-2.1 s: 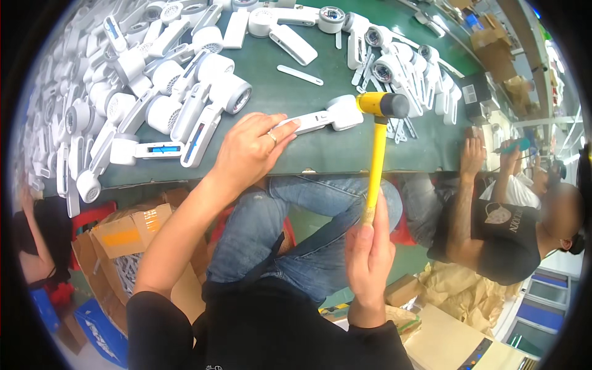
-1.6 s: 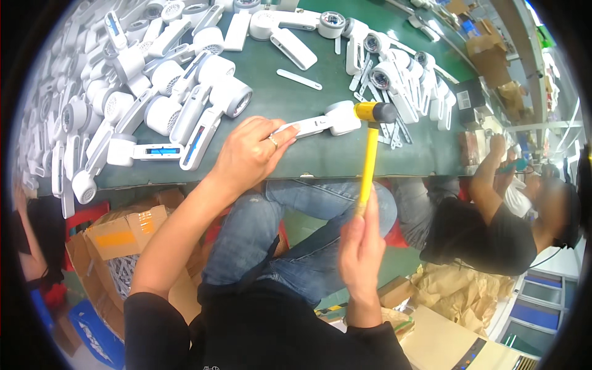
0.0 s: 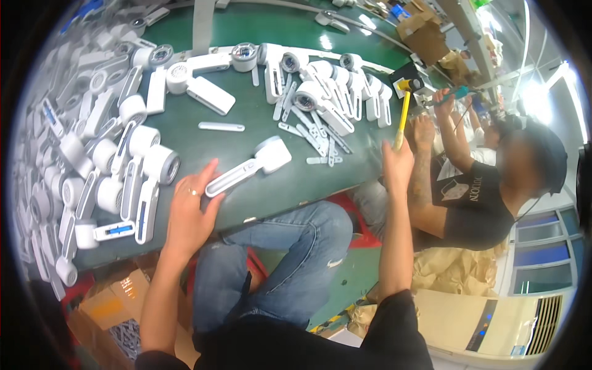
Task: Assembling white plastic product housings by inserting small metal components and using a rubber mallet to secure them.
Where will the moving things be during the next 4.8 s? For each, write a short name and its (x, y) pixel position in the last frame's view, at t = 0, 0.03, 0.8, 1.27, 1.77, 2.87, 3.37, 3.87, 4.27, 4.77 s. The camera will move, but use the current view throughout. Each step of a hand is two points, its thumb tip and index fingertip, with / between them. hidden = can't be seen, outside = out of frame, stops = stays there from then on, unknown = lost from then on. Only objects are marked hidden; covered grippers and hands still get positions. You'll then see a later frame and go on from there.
yellow rubber mallet: (403, 113) (407, 112) (291, 126) (299, 131) (261, 159) (332, 128) (314, 154) (327, 164) (310, 138) (240, 156)
white handheld fan housing: (250, 166) (253, 166) (46, 268) hidden hidden hidden hidden hidden hidden hidden
white handheld fan housing: (385, 104) (385, 104) (241, 167) (251, 165) (222, 196) (225, 193) (225, 193) (225, 193) (215, 194) (221, 196)
thin gray cover strip: hidden hidden hidden hidden hidden (280, 130) (261, 197) (268, 209) (254, 188) (234, 194)
left hand: (219, 198)/(214, 161) (221, 198)/(220, 163) (69, 310)/(55, 306) unknown
right hand: (382, 145)/(394, 136) (390, 138)/(399, 131) (287, 181)/(288, 165) (284, 181)/(288, 166) (266, 205)/(265, 184) (301, 158)/(299, 151) (286, 196)/(284, 177) (284, 212)/(282, 206) (275, 183)/(271, 180) (248, 192)/(247, 187)

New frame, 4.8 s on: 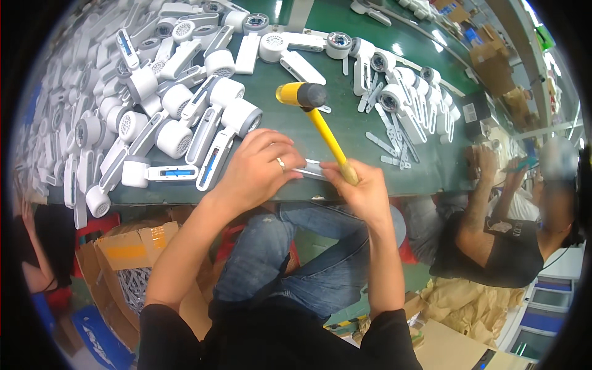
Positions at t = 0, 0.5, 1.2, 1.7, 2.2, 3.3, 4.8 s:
yellow rubber mallet: (327, 135) (336, 125) (362, 155) (369, 147) (395, 171) (392, 205) (369, 183)
white handheld fan housing: (298, 167) (299, 164) (305, 166) (298, 172) (299, 171) (316, 162) (340, 148)
thin gray cover strip: (313, 168) (313, 167) (324, 168) (316, 176) (318, 176) (326, 182) (322, 150)
left hand: (296, 175)/(299, 156) (300, 174)/(305, 163) (304, 174)/(315, 164) (297, 181)/(311, 174) (298, 178)/(316, 174) (316, 170)/(328, 169) (308, 162)/(296, 107)
right hand: (326, 171)/(326, 167) (322, 166)/(322, 170) (328, 178)/(338, 165) (330, 179)/(323, 173) (366, 209)/(365, 191) (371, 253)/(382, 227) (358, 239)/(367, 207)

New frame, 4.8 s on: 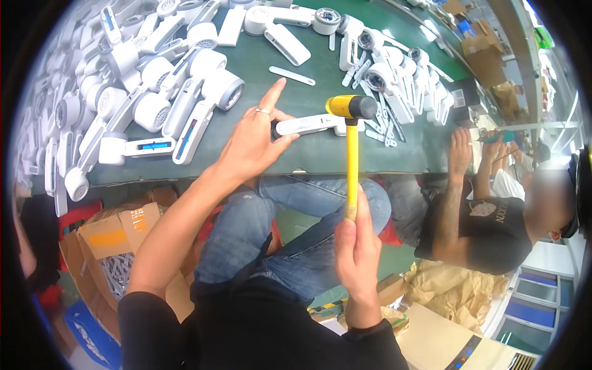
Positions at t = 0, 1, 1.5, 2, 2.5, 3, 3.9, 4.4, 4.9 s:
yellow rubber mallet: (352, 157) (425, 139) (453, 111) (475, 107) (348, 85) (393, 121) (270, 99) (349, 81) (398, 107)
white handheld fan housing: (322, 122) (318, 126) (325, 130) (293, 129) hidden hidden hidden hidden hidden
white handheld fan housing: hidden hidden hidden hidden (287, 108) (341, 136) (268, 136) (282, 133) (282, 133)
thin gray cover strip: (303, 124) (296, 131) (305, 133) (278, 139) hidden hidden hidden hidden hidden
left hand: (288, 136)/(278, 80) (279, 145)/(275, 97) (281, 148)/(294, 127) (260, 156)/(271, 142) unknown
right hand: (341, 216)/(350, 182) (398, 170)/(410, 162) (439, 116)/(440, 128) (455, 121)/(453, 133) (335, 131)/(332, 123) (377, 167)/(376, 162) (283, 154)/(288, 139) (328, 128)/(327, 114) (364, 118)/(358, 116)

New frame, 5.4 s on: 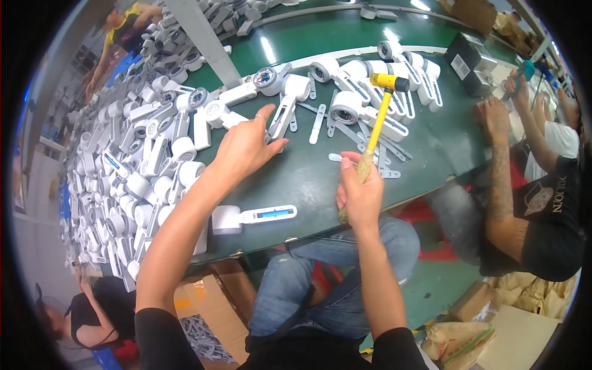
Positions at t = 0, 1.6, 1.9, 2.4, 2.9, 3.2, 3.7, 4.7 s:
yellow rubber mallet: (377, 125) (286, 175) (286, 160) (301, 154) (306, 163) (340, 223) (331, 234) (355, 232)
white handheld fan housing: (253, 216) (255, 216) (257, 216) (262, 213) (270, 212) (264, 211) (264, 212) (280, 198)
white handheld fan housing: (288, 105) (267, 123) stops
thin gray cover strip: hidden (274, 213) (278, 211) (279, 209) (287, 208) (283, 206) (283, 207) (277, 209)
left hand: (277, 141)/(267, 106) (262, 223)/(254, 207) (264, 224)/(257, 214) (262, 222)/(259, 208) (267, 217)/(277, 207) (266, 215)/(275, 205) (267, 217)/(276, 207) (274, 220)/(274, 196)
right hand: (345, 160)/(342, 158) (296, 211)/(297, 205) (296, 207)/(300, 198) (293, 203)/(297, 204) (304, 206)/(304, 203) (349, 275)/(352, 241) (342, 284)/(344, 251) (355, 283)/(361, 249)

